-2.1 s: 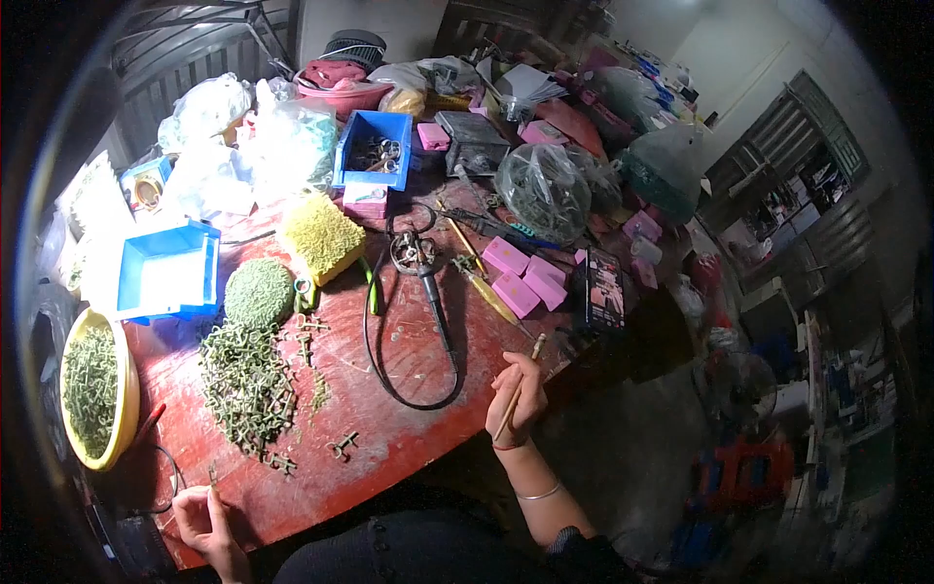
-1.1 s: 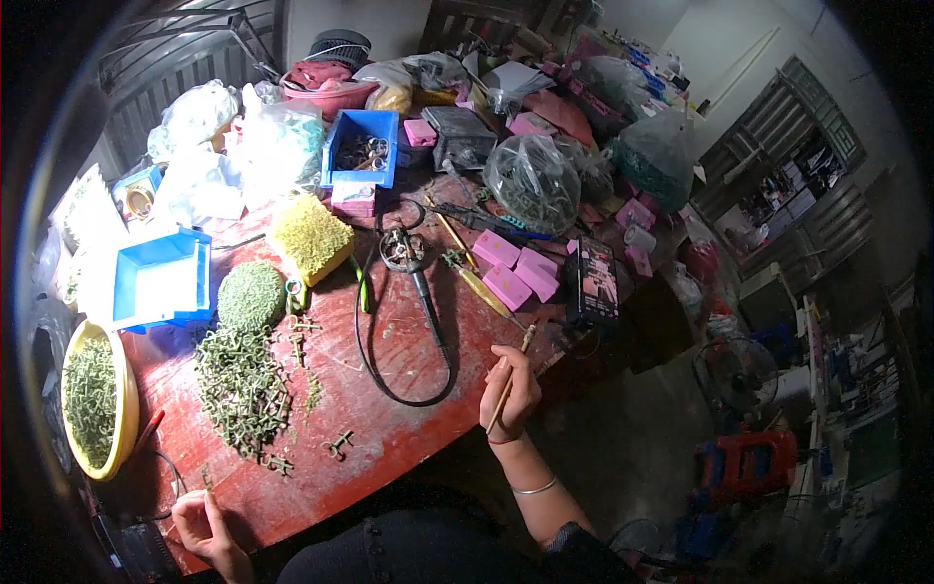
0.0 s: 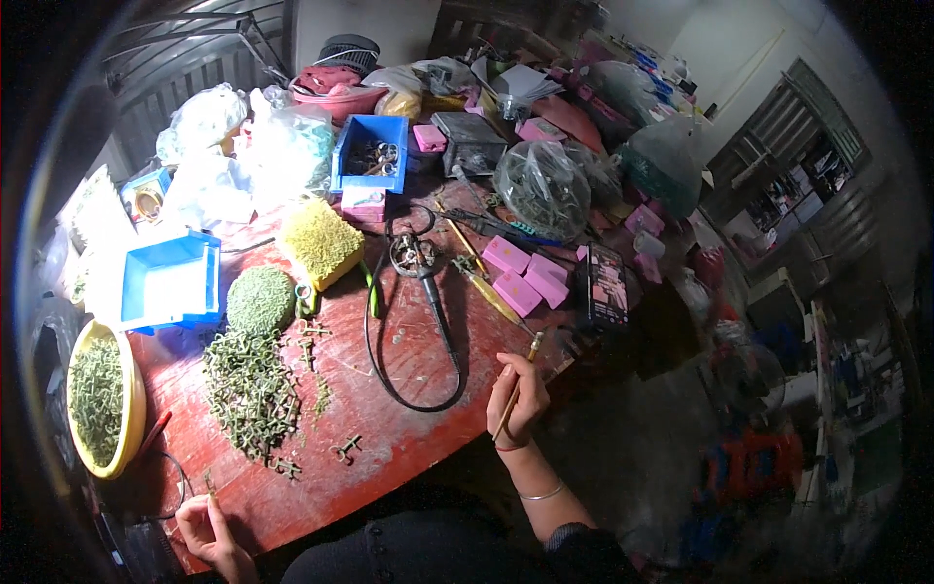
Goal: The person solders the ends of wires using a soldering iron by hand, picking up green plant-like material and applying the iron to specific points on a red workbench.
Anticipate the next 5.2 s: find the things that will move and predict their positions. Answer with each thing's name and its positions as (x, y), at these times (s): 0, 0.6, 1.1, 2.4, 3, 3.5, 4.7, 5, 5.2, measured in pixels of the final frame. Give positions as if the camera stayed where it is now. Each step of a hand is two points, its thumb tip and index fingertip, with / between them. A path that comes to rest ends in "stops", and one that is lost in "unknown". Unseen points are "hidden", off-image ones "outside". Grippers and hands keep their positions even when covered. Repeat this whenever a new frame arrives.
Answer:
wooden-handled craft knife: (518, 385) (516, 387) (514, 391) (516, 394) (521, 397) (525, 397) (513, 388) (479, 309) (459, 304)
right hand: (509, 366)/(504, 355) (507, 368)/(502, 358) (502, 373)/(499, 362) (505, 375)/(501, 365) (508, 382)/(502, 372) (514, 381)/(508, 370) (502, 369)/(498, 357) (450, 312)/(461, 295) (430, 302)/(450, 292)

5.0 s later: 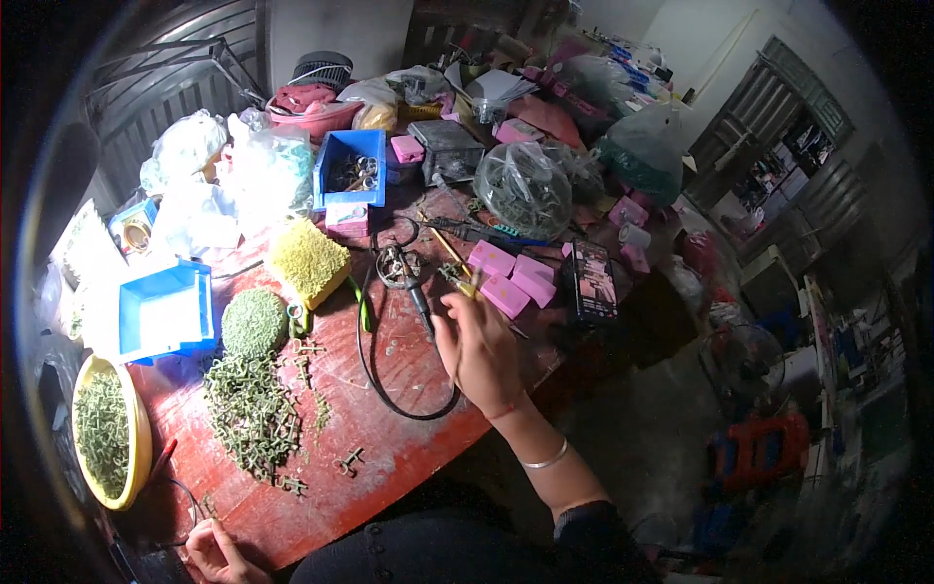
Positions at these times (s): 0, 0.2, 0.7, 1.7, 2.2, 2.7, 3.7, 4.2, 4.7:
wooden-handled craft knife: (468, 314) (449, 311) (459, 317) (645, 276) hidden hidden (456, 390) (320, 486) (315, 498)
small green plastic sprig: (210, 507) (209, 509) (209, 508) hidden hidden (213, 513) (242, 486) (250, 485) (252, 486)
right hand: (440, 319)/(450, 302) (421, 311)/(439, 300) (428, 311)/(443, 304) (646, 282)/(643, 273) (631, 282)/(625, 274) (549, 321)/(535, 320) (436, 364)/(420, 360) (301, 490)/(279, 454) (299, 495)/(270, 485)

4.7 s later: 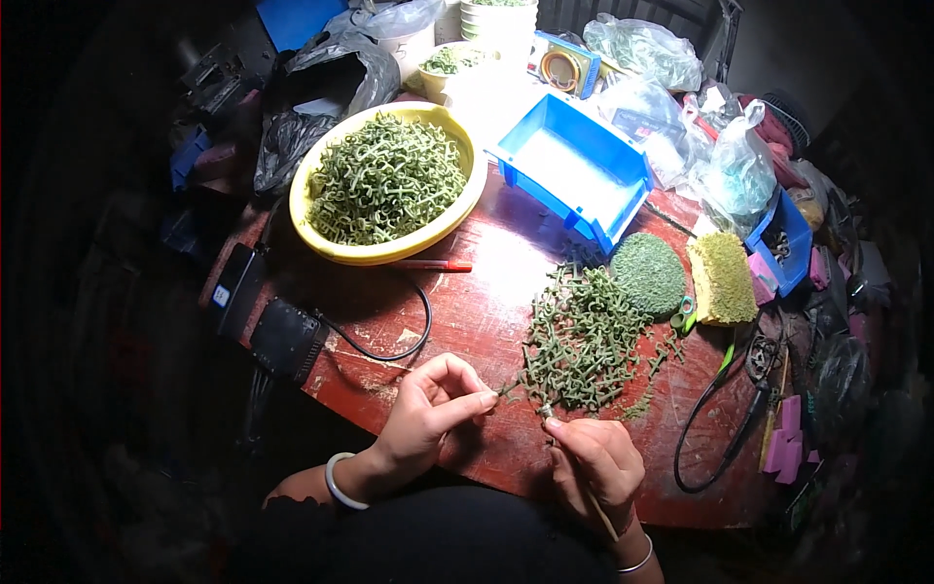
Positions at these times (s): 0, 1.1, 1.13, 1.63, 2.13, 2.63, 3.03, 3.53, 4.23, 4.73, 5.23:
wooden-handled craft knife: (576, 470) (584, 477) (584, 477) (594, 479) (572, 477) (593, 489) (591, 487) (584, 486) (565, 482) (599, 450) (606, 435)
small green branched plastic sprig: hidden hidden hidden hidden hidden hidden hidden hidden (516, 302) (539, 391) (570, 412)
left hand: (487, 400)/(476, 390) (492, 398)/(478, 388) (492, 398)/(478, 388) (499, 414)/(485, 402) (505, 416)/(492, 405) (418, 265)/(408, 267) (399, 208)/(397, 201) (562, 316)/(562, 295) (520, 283)/(520, 273) (527, 380)/(525, 371) (545, 422)/(553, 391)
right hand: (553, 446)/(554, 423) (559, 454)/(574, 438) (559, 454)/(574, 438) (565, 457)/(580, 441) (550, 464)/(555, 443) (565, 462)/(574, 445) (565, 462)/(575, 444) (560, 463)/(571, 443) (548, 459)/(569, 431) (572, 420)/(609, 398) (572, 424)/(594, 413)

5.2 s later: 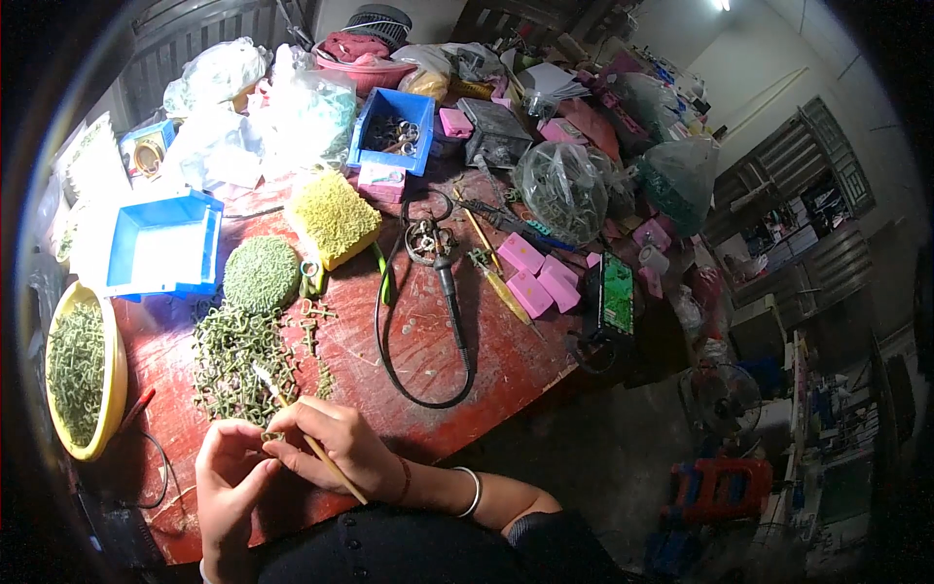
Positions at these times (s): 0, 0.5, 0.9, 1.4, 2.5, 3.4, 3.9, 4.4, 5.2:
wooden-handled craft knife: (306, 434) (302, 440) (302, 439) (307, 451) (314, 441) (333, 412) (340, 420) (364, 408) (357, 438)
small green branched plastic sprig: (270, 438) (248, 446) (250, 435) (252, 437) (256, 454) (234, 418) (271, 416) stops
left hand: (268, 458)/(252, 432) (257, 459)/(245, 427) (255, 445)/(240, 424) (262, 444)/(250, 427) (273, 455)/(266, 445) (236, 424)/(222, 410) (269, 437)/(269, 396) (278, 439)/(279, 396) (274, 429)/(277, 396)
right hand: (272, 448)/(276, 427) (272, 459)/(272, 436) (279, 451)/(275, 432) (282, 451)/(277, 432) (293, 454)/(290, 441) (302, 404)/(305, 393) (310, 414)/(302, 385) (325, 410)/(314, 401) (320, 434)/(307, 425)

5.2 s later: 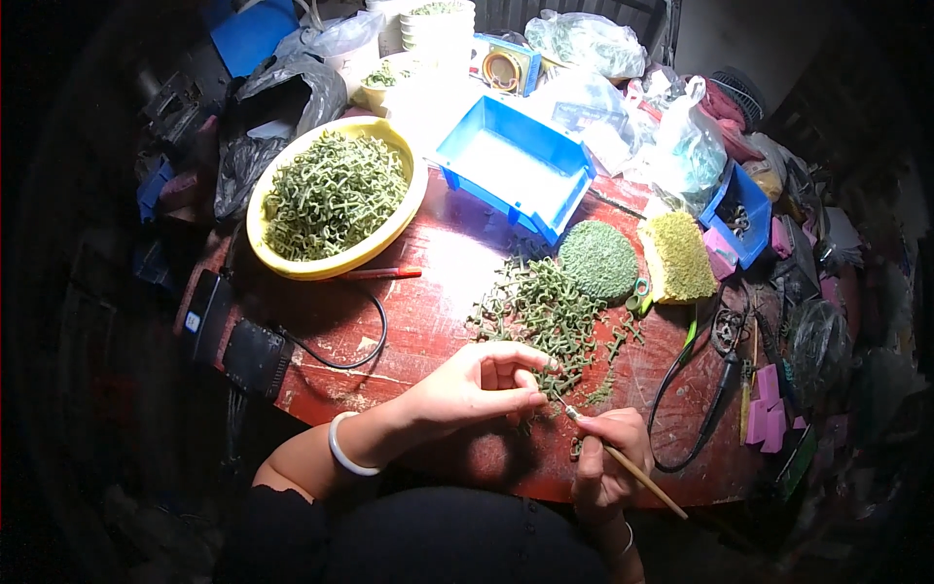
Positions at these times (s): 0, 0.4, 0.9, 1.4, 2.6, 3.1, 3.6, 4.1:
wooden-handled craft knife: (619, 457) (635, 451) (633, 359) (583, 334) (521, 443) (499, 431) (491, 434) (490, 433)
small green branched plastic sprig: (547, 384) (538, 374) (453, 407) (427, 392) (439, 382) (437, 390) stops
left hand: (538, 397)/(553, 370) (529, 395)/(546, 362) (441, 427)/(456, 393) (419, 408)/(434, 369) (439, 410)/(442, 370) (432, 414)/(430, 373) stops
right hand: (585, 432)/(584, 419) (620, 420)/(614, 403) (621, 351)/(626, 338) (592, 326)/(589, 311) (510, 443)/(510, 416) (490, 425)/(490, 405) stops

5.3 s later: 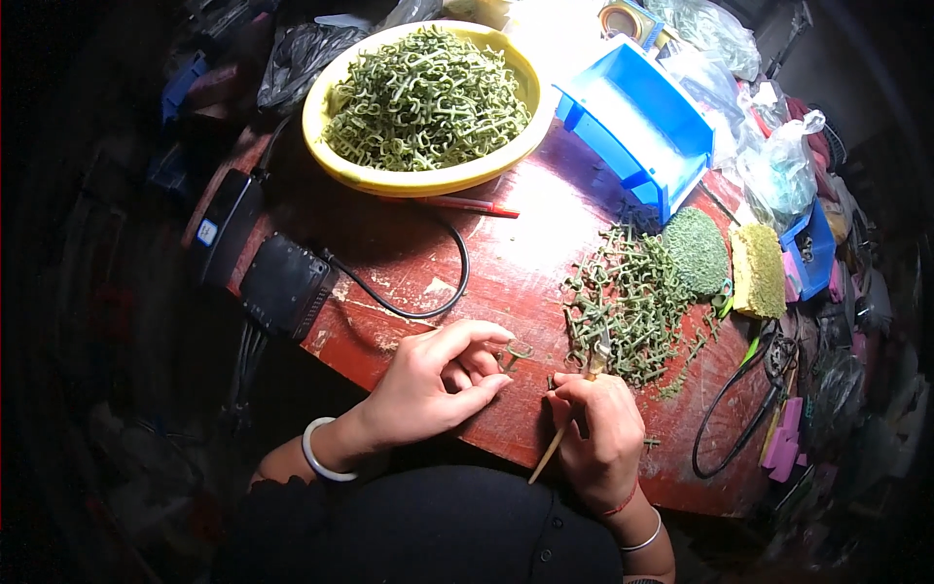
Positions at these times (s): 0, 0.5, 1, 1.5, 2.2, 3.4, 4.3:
wooden-handled craft knife: (571, 409) (571, 412) (568, 414) (645, 447) (606, 453) (602, 456) (760, 459)
small green branched plastic sprig: hidden (513, 357) (514, 356) (515, 376) (510, 369) (526, 390) (517, 392)
right hand: (561, 400)/(567, 386) (563, 403)/(565, 389) (562, 403)/(564, 389) (635, 433)/(609, 392) (565, 432)/(570, 408) (565, 446)/(561, 426) (762, 419)/(767, 409)

